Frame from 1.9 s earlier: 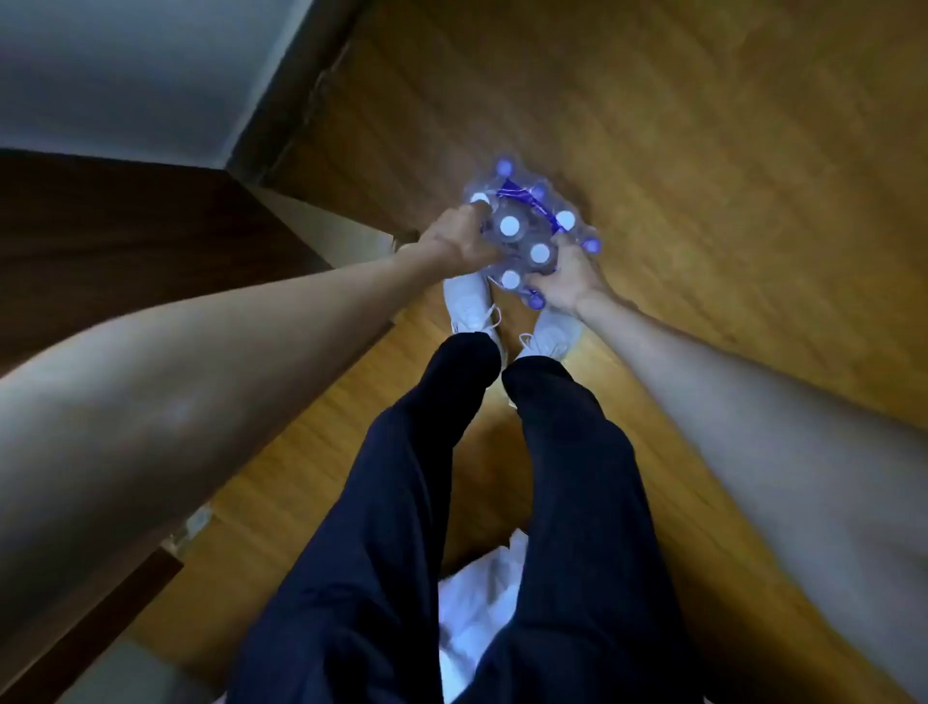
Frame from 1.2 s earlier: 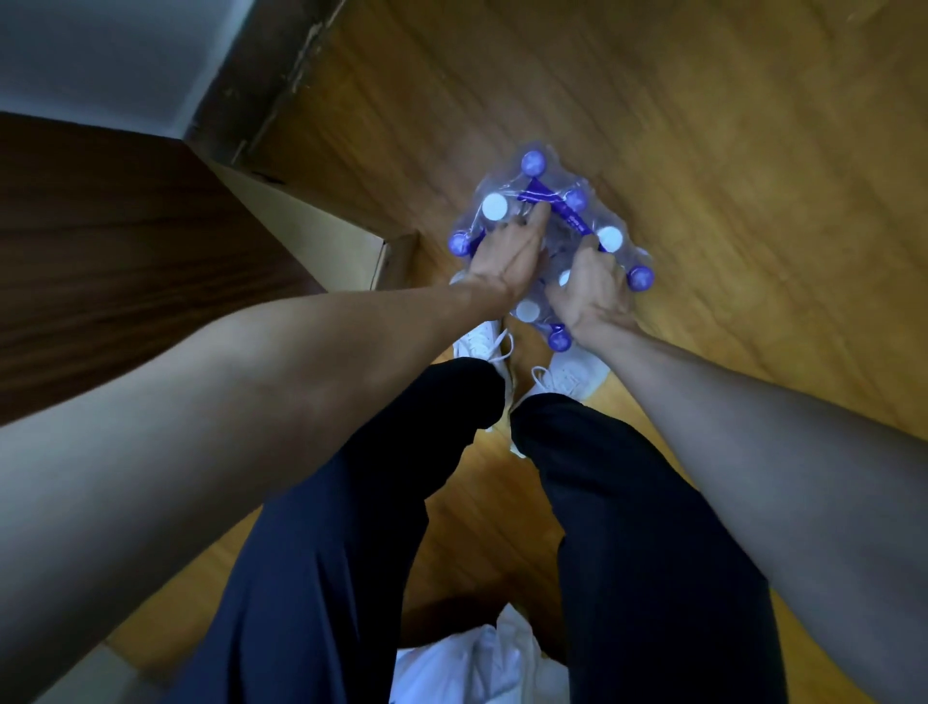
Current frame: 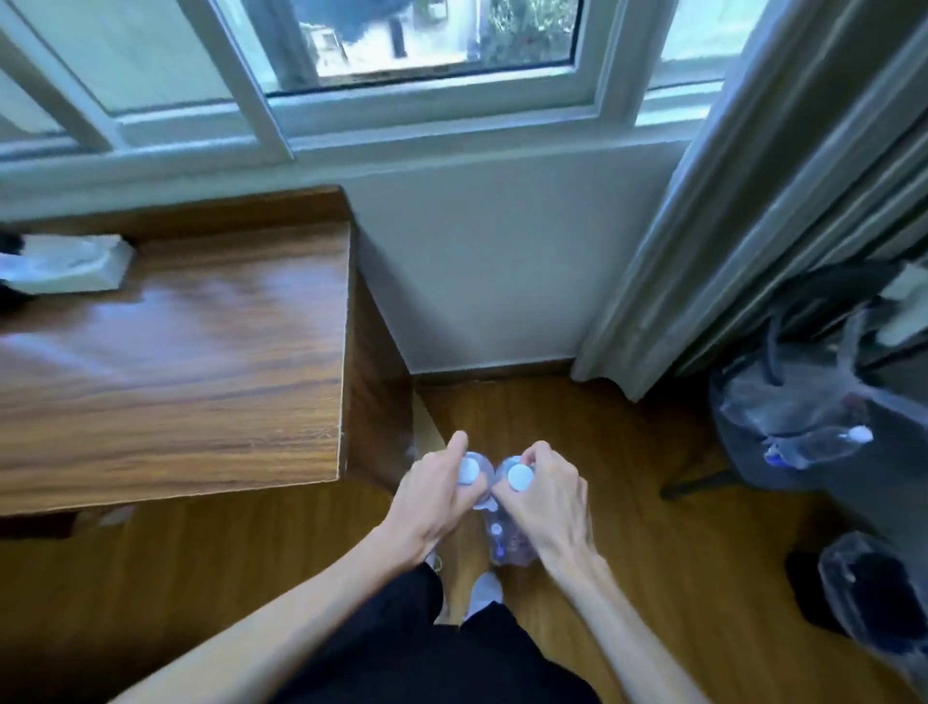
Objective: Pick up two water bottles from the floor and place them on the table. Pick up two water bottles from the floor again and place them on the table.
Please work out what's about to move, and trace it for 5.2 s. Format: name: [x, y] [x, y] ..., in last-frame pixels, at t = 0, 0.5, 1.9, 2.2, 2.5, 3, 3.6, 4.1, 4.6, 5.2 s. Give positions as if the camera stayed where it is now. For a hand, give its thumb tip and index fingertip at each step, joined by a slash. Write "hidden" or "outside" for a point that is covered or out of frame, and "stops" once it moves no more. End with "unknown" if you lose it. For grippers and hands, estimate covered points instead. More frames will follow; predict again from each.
clear water bottle with white cap and blue label: [473, 476] [260, 515] outside outside outside outside outside outside stops
clear water bottle with white cap and blue label: [513, 480] [312, 480] outside outside outside outside outside outside stops
left hand: [489, 473]/[468, 458] [249, 479]/[192, 507] outside outside outside outside outside outside outside [120, 424]/[156, 365]
right hand: [493, 477]/[518, 468] [260, 473]/[291, 451] outside outside outside outside outside outside outside [161, 474]/[233, 431]

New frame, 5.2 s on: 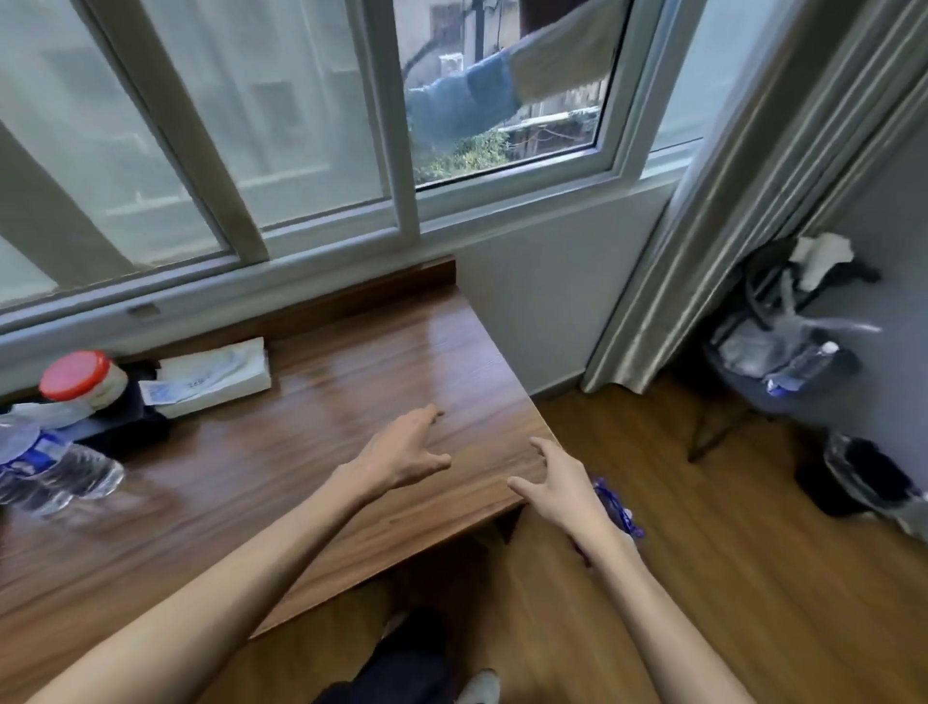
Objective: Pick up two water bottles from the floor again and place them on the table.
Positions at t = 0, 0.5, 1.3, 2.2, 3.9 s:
clear water bottle with white cap and blue label: hidden hidden [639, 463] [588, 512] [701, 448]
clear water bottle with white cap and blue label: hidden hidden [648, 476] [598, 533] [725, 433]
left hand: [452, 454]/[441, 406] [586, 419]/[571, 385] [633, 465]/[613, 451] [595, 516]/[578, 504] [701, 434]/[684, 442]
right hand: [507, 480]/[531, 436] [625, 438]/[639, 413] [655, 479]/[657, 470] [591, 533]/[599, 531] [711, 438]/[704, 421]

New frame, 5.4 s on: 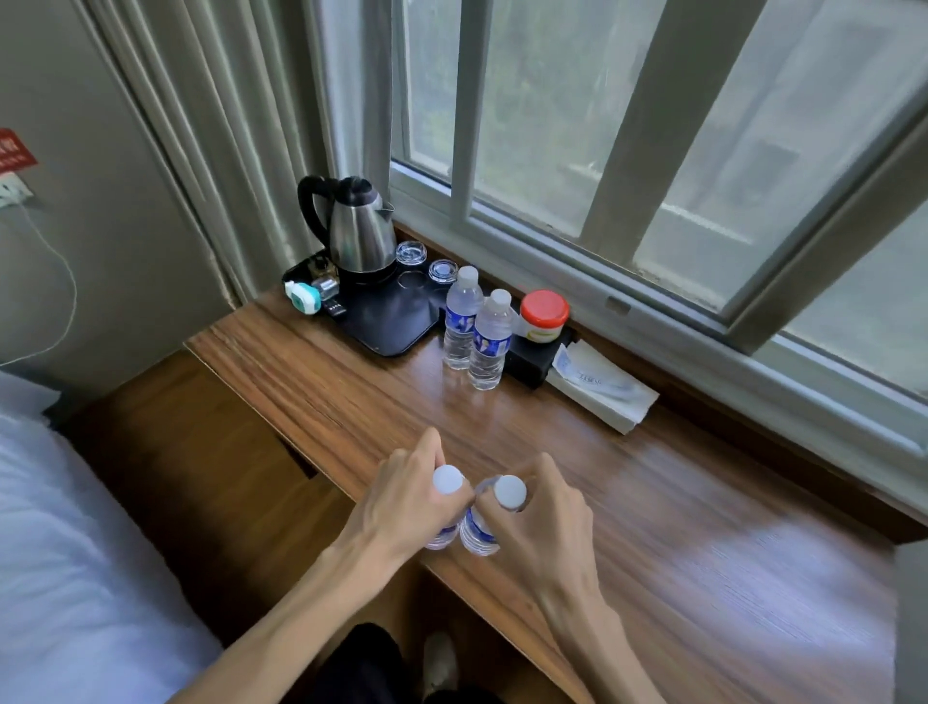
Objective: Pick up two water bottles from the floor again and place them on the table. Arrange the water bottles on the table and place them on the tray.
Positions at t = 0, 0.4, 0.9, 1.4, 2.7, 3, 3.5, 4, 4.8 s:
clear water bottle with white cap and blue label: [442, 512] [376, 386] [406, 319] [422, 310] [433, 328] [436, 330] [376, 305] [374, 252] [392, 247]
clear water bottle with white cap and blue label: [489, 520] [407, 397] [430, 334] [443, 323] [461, 347] [467, 359] [411, 330] [399, 258] [416, 263]
left hand: [477, 479]/[436, 472] [414, 374]/[388, 361] [438, 312]/[420, 302] [453, 301]/[437, 288] [433, 367]/[431, 324] [445, 367]/[446, 337] [394, 338]/[385, 310] [385, 288]/[377, 267] [397, 276]/[391, 269]
right hand: [484, 490]/[515, 496] [419, 384]/[446, 393] [445, 320]/[467, 332] [463, 310]/[481, 317] [435, 365]/[489, 368] [440, 380]/[474, 374] [388, 344]/[420, 338] [377, 272]/[402, 281] [394, 281]/[424, 281]

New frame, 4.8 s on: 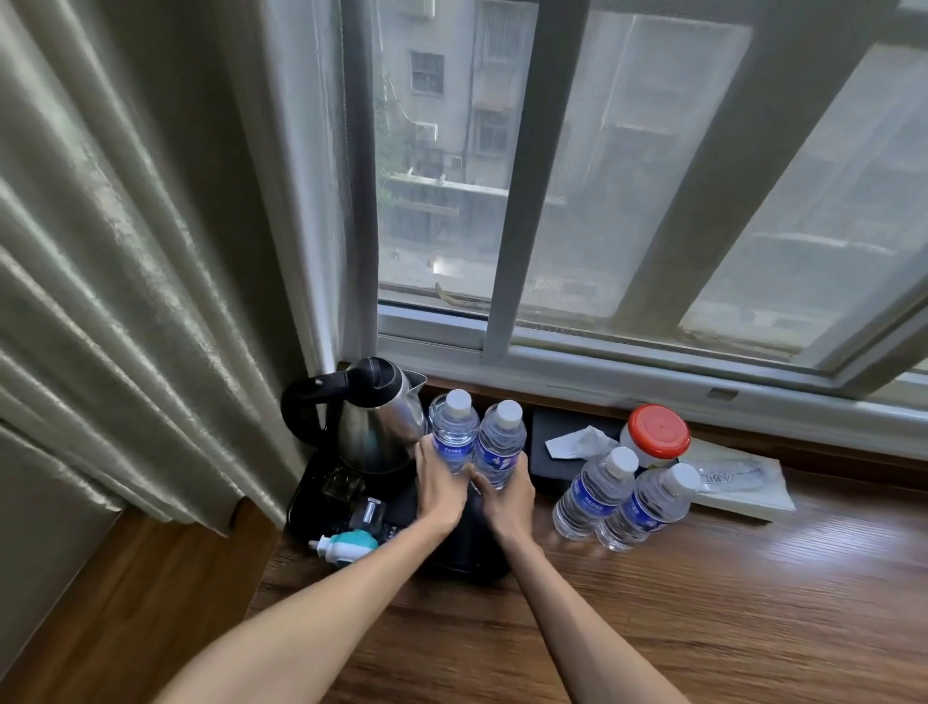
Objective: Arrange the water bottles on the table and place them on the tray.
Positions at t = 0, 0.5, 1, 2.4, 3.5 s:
clear water bottle with white cap and blue label: [592, 495] [592, 495] [592, 491] [445, 481] [438, 484]
clear water bottle with white cap and blue label: [647, 508] [647, 508] [645, 507] [494, 494] [491, 493]
left hand: [473, 465]/[449, 453] [535, 540]/[522, 502] [621, 533]/[588, 495] [464, 519]/[438, 493] [459, 509]/[413, 441]
right hand: [468, 472]/[498, 451] [579, 551]/[584, 542] [609, 536]/[646, 517] [462, 514]/[488, 500] [462, 515]/[514, 468]

